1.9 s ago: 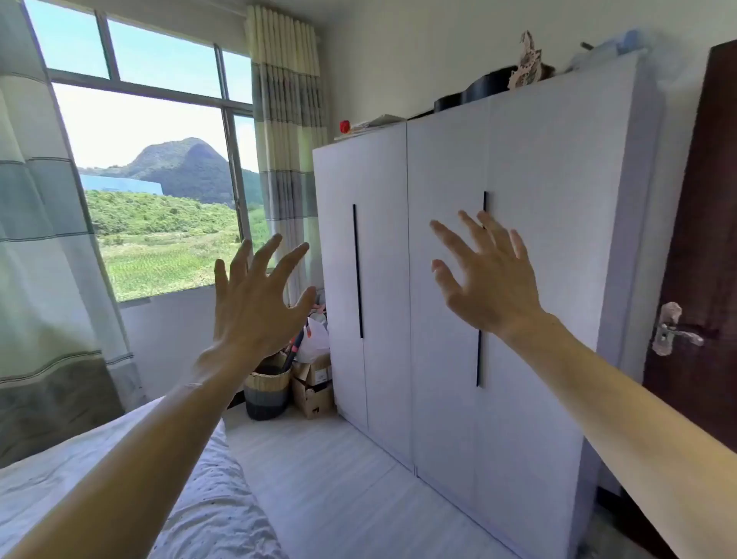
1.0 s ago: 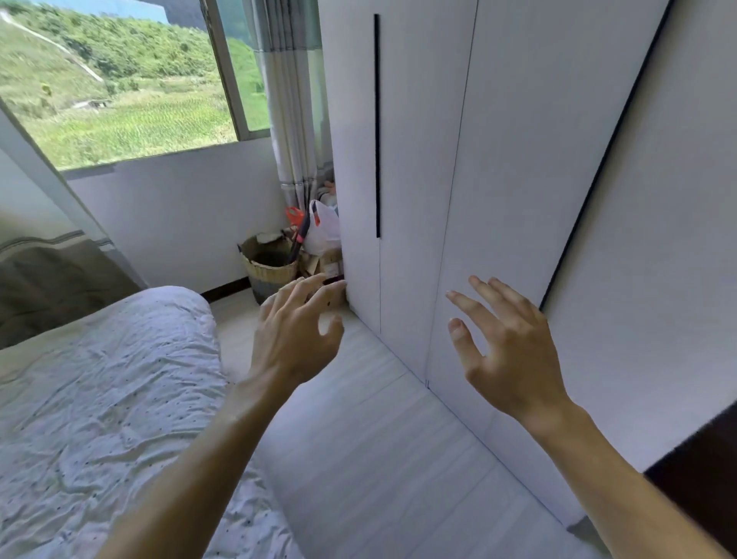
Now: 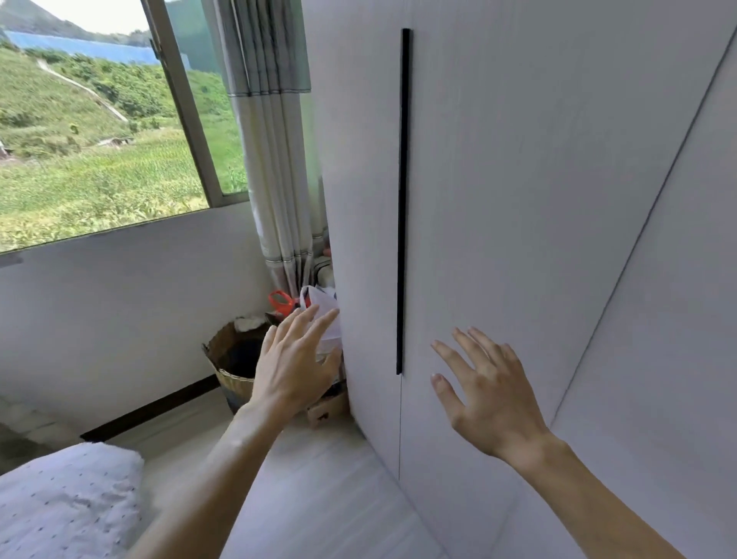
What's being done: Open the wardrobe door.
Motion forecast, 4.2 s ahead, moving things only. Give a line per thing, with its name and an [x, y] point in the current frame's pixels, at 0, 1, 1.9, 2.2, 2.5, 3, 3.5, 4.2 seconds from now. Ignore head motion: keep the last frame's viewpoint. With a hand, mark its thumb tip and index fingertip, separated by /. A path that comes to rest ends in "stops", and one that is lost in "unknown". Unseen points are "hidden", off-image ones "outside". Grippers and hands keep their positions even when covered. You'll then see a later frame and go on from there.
white wardrobe door with long black handle: [363, 225] [371, 142] [302, 163] [267, 162] [241, 158] [214, 151] [218, 290] [218, 290]
plain white wardrobe door without handle: [518, 242] [518, 242] [518, 242] [518, 242] [518, 242] [518, 242] [518, 242] [524, 153]
left hand: [338, 345]/[332, 303] [412, 156]/[402, 131] [297, 167]/[293, 159] [235, 169]/[239, 169] [202, 170]/[181, 130] [186, 160]/[172, 130] [267, 214]/[272, 188] [405, 198]/[413, 189]
right hand: [440, 375]/[434, 342] [432, 170]/[439, 131] [355, 202]/[376, 177] [246, 233]/[259, 190] [215, 233]/[226, 195] [207, 223]/[215, 191] [294, 231]/[307, 218] [443, 216]/[469, 177]

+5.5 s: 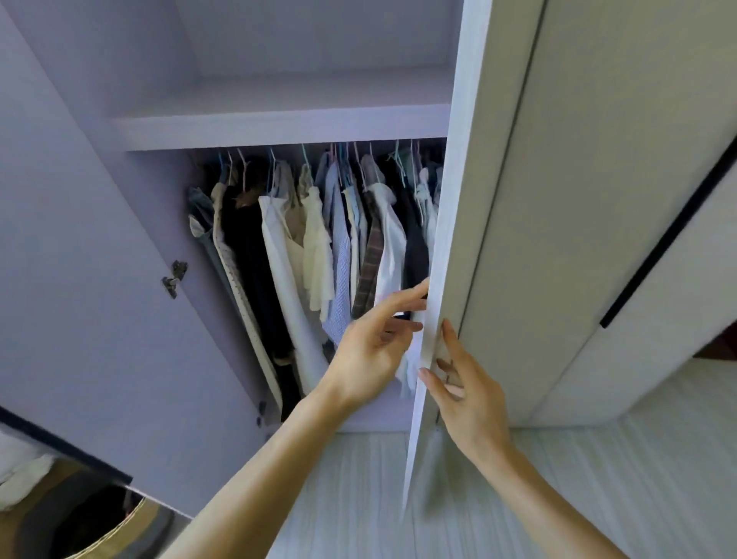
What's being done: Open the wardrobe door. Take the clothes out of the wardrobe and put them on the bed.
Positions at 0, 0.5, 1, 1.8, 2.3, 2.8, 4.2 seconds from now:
plain white wardrobe door without handle: [455, 242] [564, 271] [587, 303] [510, 380] [510, 380] hidden hidden
left hand: [395, 334]/[435, 285] [535, 381]/[561, 316] [516, 393]/[547, 353] [253, 448]/[244, 413] [171, 271]/[159, 244] [192, 213]/[179, 208] [182, 174]/[186, 174]
right hand: [422, 369]/[444, 322] [561, 398]/[569, 358] [603, 427]/[606, 393] [348, 410]/[338, 390] [237, 235]/[236, 212] [214, 132]/[201, 98] [216, 134]/[209, 109]

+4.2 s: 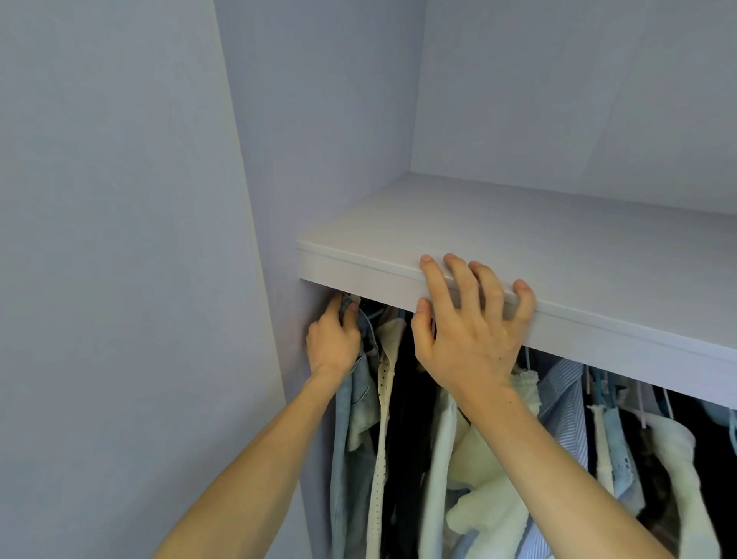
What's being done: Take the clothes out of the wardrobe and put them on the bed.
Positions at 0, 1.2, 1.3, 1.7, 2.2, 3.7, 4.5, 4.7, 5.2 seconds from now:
left hand: [350, 304]/[354, 301] outside unknown
right hand: [434, 293]/[440, 255] outside outside unknown

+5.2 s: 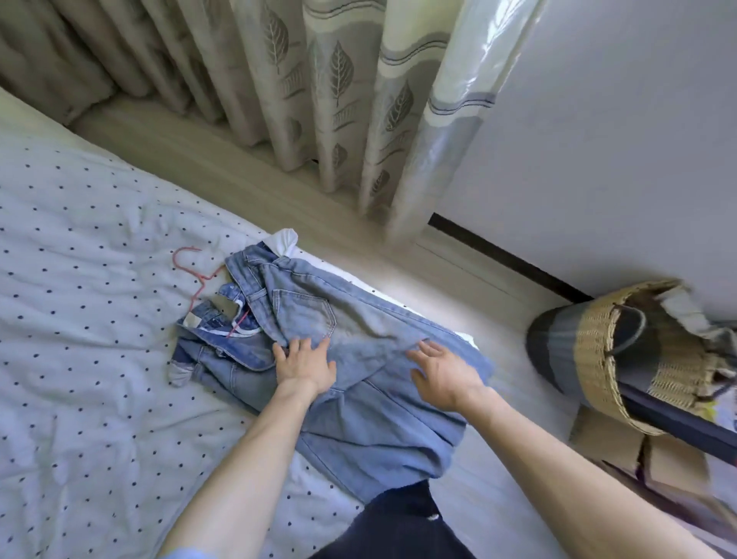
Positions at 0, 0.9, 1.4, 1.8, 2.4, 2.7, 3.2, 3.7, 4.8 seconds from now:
blue jeans on a pink hanger: [340, 363] hidden hidden hidden hidden hidden hidden hidden [393, 395]
left hand: [330, 359]/[324, 335] outside unknown
right hand: [413, 368]/[408, 352] outside unknown

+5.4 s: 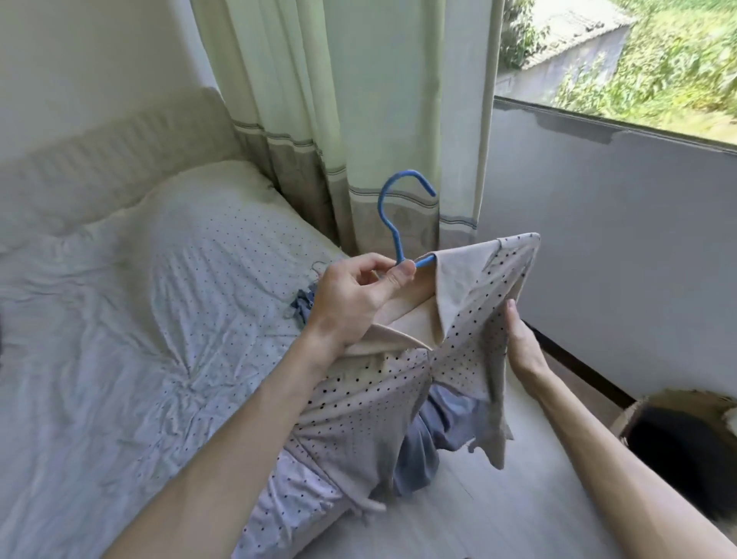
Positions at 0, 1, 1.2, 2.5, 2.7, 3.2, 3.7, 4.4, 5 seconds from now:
cream polka-dot blouse on a blue hanger: [403, 375] [503, 346] [517, 351] [332, 295] [329, 298] [331, 300] [335, 305] [328, 296] hidden
left hand: [413, 260]/[408, 277] [598, 205]/[582, 227] [569, 212]/[560, 234] [318, 263]/[318, 270] [317, 263]/[317, 271] [311, 273]/[312, 282] [315, 277]/[312, 283] [419, 339]/[432, 333] outside
right hand: [507, 298]/[496, 303] [562, 306]/[564, 313] [567, 314]/[576, 309] [409, 305]/[413, 310] [398, 318]/[408, 322] [394, 319]/[404, 314] [393, 329]/[402, 316] [445, 360]/[450, 353] outside

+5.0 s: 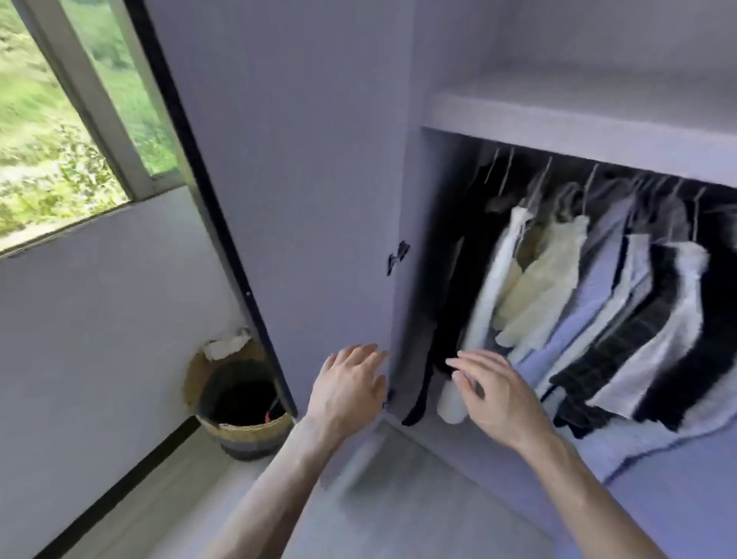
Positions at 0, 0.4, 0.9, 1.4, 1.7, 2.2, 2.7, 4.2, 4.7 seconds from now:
black trousers on a white wire hanger: [455, 288] [455, 288] [477, 254] [473, 262] [463, 262] [453, 263] [431, 286] outside outside
left hand: [382, 370]/[390, 342] [470, 258]/[471, 232] [499, 192]/[484, 182] [491, 188]/[490, 176] [493, 175]/[489, 173] [473, 185]/[473, 177] [434, 238]/[443, 229] outside outside
right hand: [457, 376]/[451, 364] [592, 241]/[589, 222] [625, 131]/[654, 92] [626, 128]/[653, 95] [624, 131]/[652, 99] [625, 127]/[656, 91] [469, 207]/[479, 189] [176, 444]/[162, 435] [134, 549]/[110, 547]

